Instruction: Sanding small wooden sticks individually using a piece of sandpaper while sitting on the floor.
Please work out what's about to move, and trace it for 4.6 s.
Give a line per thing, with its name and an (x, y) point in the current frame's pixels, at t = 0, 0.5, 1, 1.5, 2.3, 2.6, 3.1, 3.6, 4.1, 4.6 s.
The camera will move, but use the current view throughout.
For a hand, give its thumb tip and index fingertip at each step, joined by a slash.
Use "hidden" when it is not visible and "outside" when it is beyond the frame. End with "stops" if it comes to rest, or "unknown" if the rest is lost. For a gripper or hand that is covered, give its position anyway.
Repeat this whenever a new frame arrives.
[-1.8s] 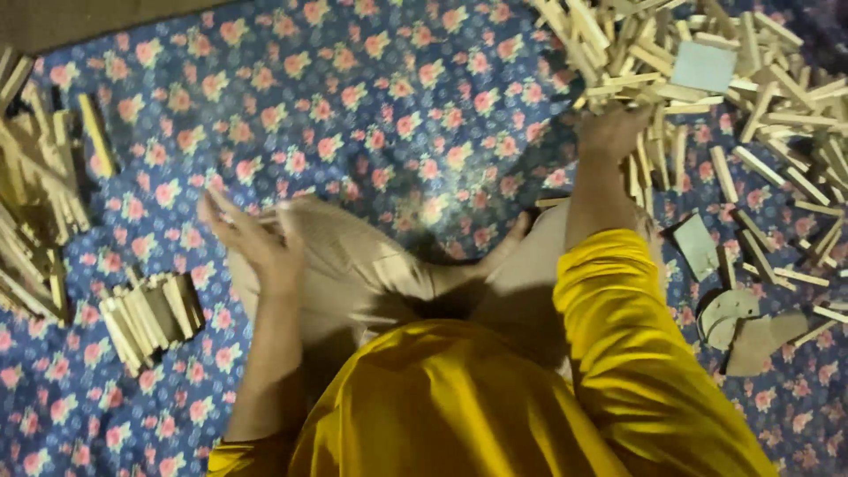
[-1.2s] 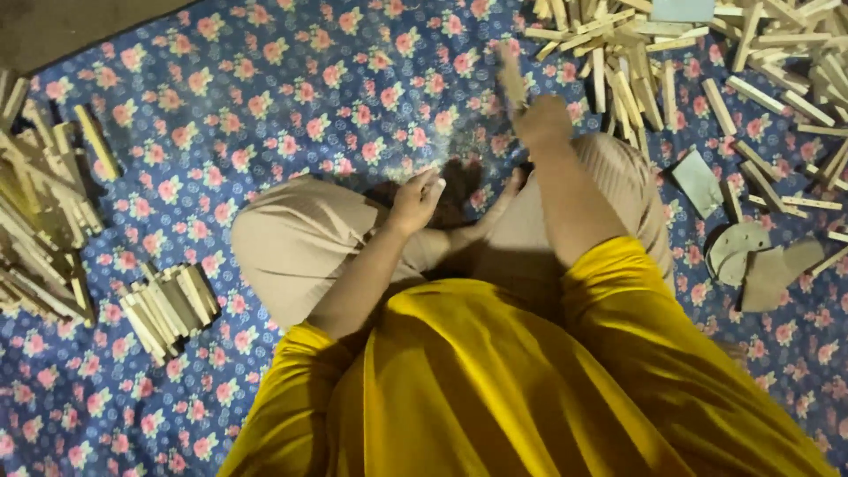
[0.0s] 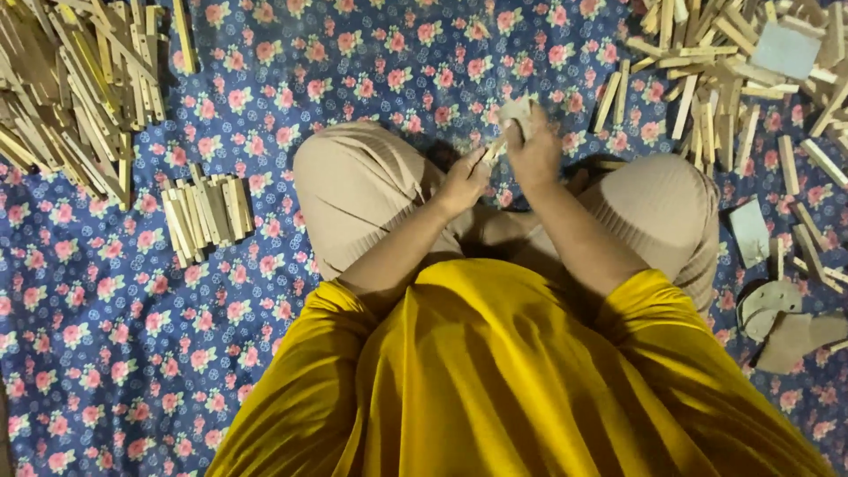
small piece of sandpaper: (517, 114) (488, 136) (544, 102) (484, 126) (480, 130) (528, 105) (469, 133) (492, 108) (479, 126) (511, 109)
small wooden stick: (493, 151) (477, 165) (502, 141) (472, 159) (471, 155) (495, 141) (458, 153) (475, 152) (470, 158) (481, 153)
left hand: (483, 161)/(487, 153) (484, 167)/(488, 166) (482, 158)/(489, 153) (476, 153)/(480, 155) (478, 154)/(469, 160) (484, 150)/(484, 153) (468, 147)/(475, 152) (471, 146)/(478, 152) (470, 153)/(471, 147) (478, 143)/(481, 153)
right hand: (504, 130)/(524, 111) (493, 143)/(494, 125) (546, 103)/(547, 92) (498, 137)/(503, 112) (488, 139)/(492, 116) (528, 106)/(533, 114) (481, 141)/(482, 129) (490, 132)/(497, 132) (490, 139)/(493, 116) (509, 115)/(515, 131)

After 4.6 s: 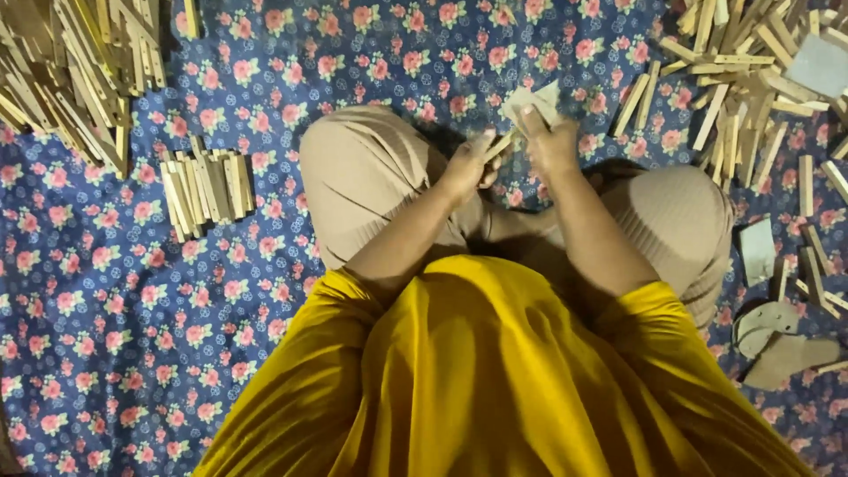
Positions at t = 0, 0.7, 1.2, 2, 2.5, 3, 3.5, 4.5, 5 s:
small piece of sandpaper: (533, 105) (520, 115) (508, 120) (515, 123) (516, 136) (531, 116) (498, 136) (528, 126) (521, 132)
small wooden stick: (498, 147) (500, 149) (492, 150) (476, 145) (492, 149) (506, 153) (488, 153) (505, 153) (502, 157)
left hand: (496, 137)/(498, 148) (495, 147)/(503, 155) (474, 143)/(474, 153) (473, 109)/(478, 140) (493, 159)/(498, 151) (497, 169)/(500, 158) (495, 163)/(501, 157) (499, 165)/(503, 159) (496, 169)/(503, 168)
right hand: (531, 110)/(534, 127) (518, 133)/(520, 142) (518, 128)/(526, 112) (501, 134)/(511, 136) (507, 131)/(518, 107) (521, 122)/(524, 107) (508, 131)/(511, 121) (523, 124)/(531, 114) (514, 135)/(516, 118)

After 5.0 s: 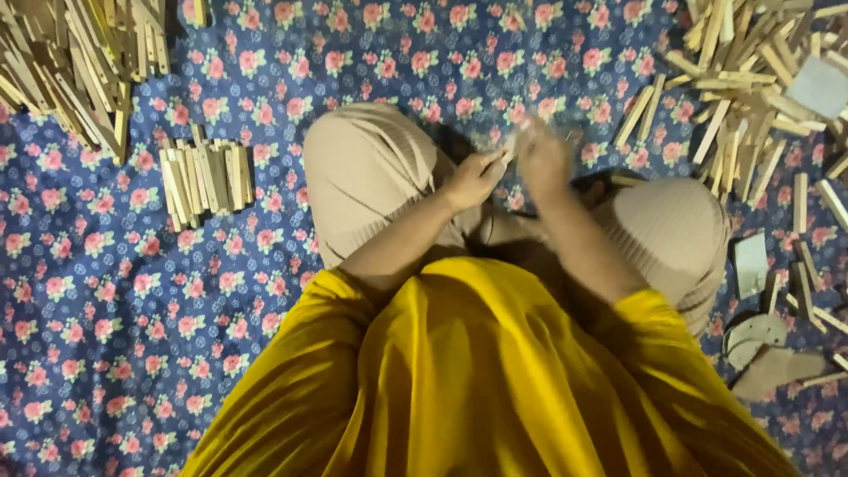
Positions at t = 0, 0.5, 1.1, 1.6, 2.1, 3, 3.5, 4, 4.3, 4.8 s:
small piece of sandpaper: (526, 131) (550, 115) (549, 110) (520, 132) (527, 124) (556, 122) (549, 110) (513, 141) (523, 129) (547, 119)
small wooden stick: (506, 155) (518, 148) (517, 148) (547, 153) (501, 153) (519, 149) (518, 147) (496, 160) (500, 155) (516, 152)
left hand: (500, 167)/(507, 167) (506, 167)/(507, 151) (505, 161)/(508, 166) (517, 161)/(526, 158) (508, 156)/(506, 154) (514, 155)/(515, 161) (500, 158)/(495, 181) (498, 159)/(499, 174) (505, 166)/(507, 155) (513, 163)/(510, 154)
right hand: (520, 134)/(522, 117) (548, 108)/(556, 121) (539, 114)/(546, 119) (540, 122)/(544, 122) (522, 118)/(535, 99) (545, 112)/(548, 132) (541, 113)/(546, 112) (515, 131)/(520, 131) (528, 122)/(532, 132) (542, 120)/(549, 120)

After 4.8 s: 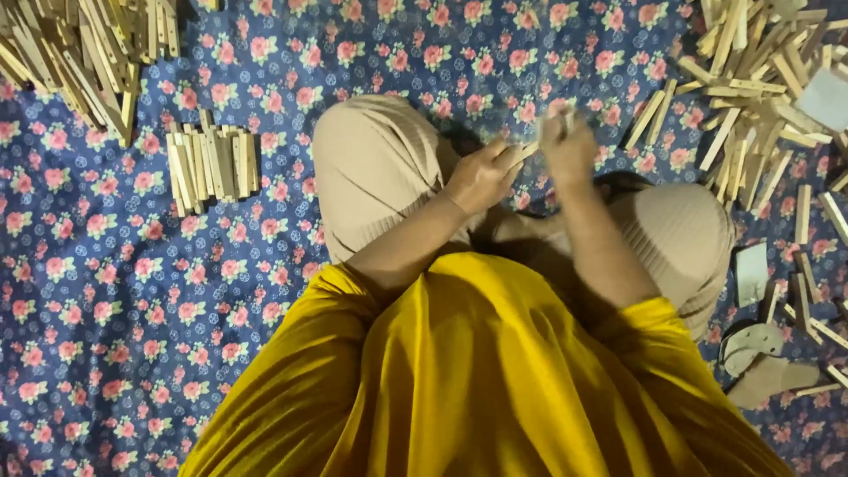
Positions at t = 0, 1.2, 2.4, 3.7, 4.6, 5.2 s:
small piece of sandpaper: (555, 121) (667, 117) (543, 119) (527, 130) (580, 99) (520, 128)
small wooden stick: (523, 152) (215, 166) hidden hidden hidden hidden
small wooden stick: (644, 119) hidden (503, 140) (510, 152) (536, 133) (523, 135)
left hand: (521, 164)/(518, 154) (257, 167)/(208, 170) (509, 149)/(505, 142) (506, 157)/(511, 154) (513, 151)/(517, 146) (512, 154)/(510, 165)
right hand: (550, 122)/(557, 122) (683, 119)/(679, 112) (539, 128)/(548, 124) (524, 132)/(543, 144) (594, 93)/(588, 104) (524, 133)/(528, 121)

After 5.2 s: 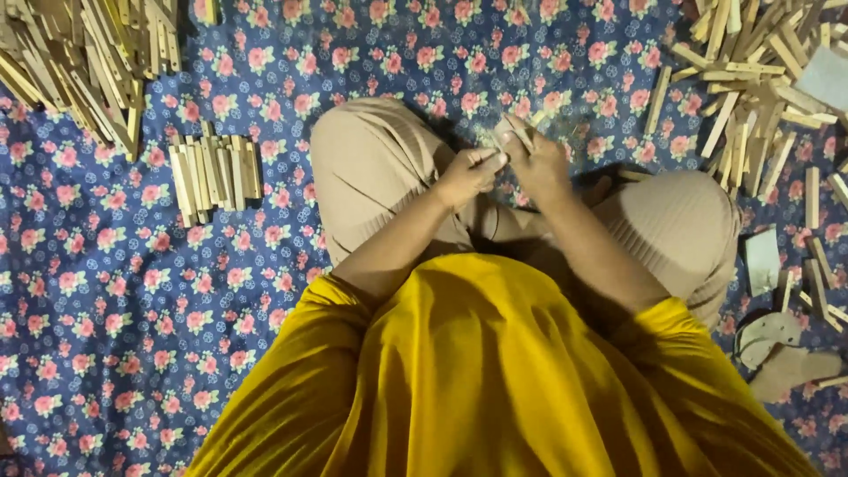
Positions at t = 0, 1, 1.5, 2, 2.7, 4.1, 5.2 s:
small piece of sandpaper: (511, 133) (504, 140) (548, 107) (498, 138) (526, 134) (501, 132) (506, 132)
small wooden stick: (515, 139) (516, 145) (514, 146) (509, 150) (508, 170) (496, 161) (493, 167)
left hand: (505, 158)/(504, 170) (503, 159)/(498, 177) (501, 151)/(506, 161) (494, 164)/(497, 176) (494, 176)/(502, 180) (496, 164)/(497, 176) (502, 167)/(495, 168)
right hand: (516, 137)/(519, 125) (513, 146)/(516, 137) (535, 108)/(538, 130) (505, 145)/(514, 155) (525, 131)/(531, 149) (504, 129)/(523, 102) (507, 121)/(553, 86)

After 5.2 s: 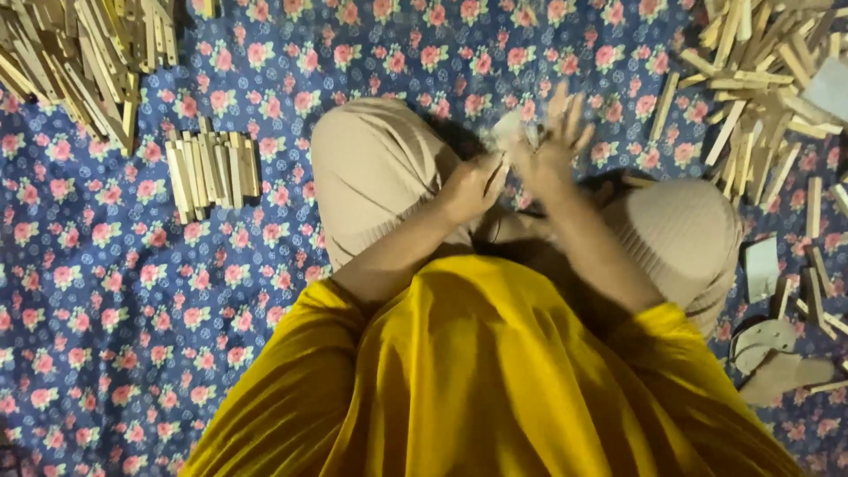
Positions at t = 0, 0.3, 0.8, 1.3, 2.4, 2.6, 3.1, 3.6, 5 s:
small piece of sandpaper: (513, 130) (509, 130) (527, 120) (522, 112) (499, 131) (540, 94) (543, 111) (522, 116) (508, 129)
small wooden stick: (500, 166) (500, 163) (479, 136) (501, 161) (488, 162) (503, 158) (506, 149) (494, 150) (495, 153)
left hand: (508, 166)/(501, 167) (505, 171)/(507, 157) (486, 121)/(485, 136) (489, 138)/(491, 174) (492, 137)/(493, 156) (503, 140)/(506, 153) (502, 135)/(502, 155) (494, 145)/(484, 159) (498, 156)/(499, 164)
right hand: (515, 119)/(562, 85) (519, 126)/(527, 123) (524, 125)/(522, 140) (517, 124)/(524, 131) (503, 156)/(518, 155) (535, 107)/(536, 113) (533, 119)/(538, 139) (515, 128)/(517, 112) (519, 135)/(525, 138)

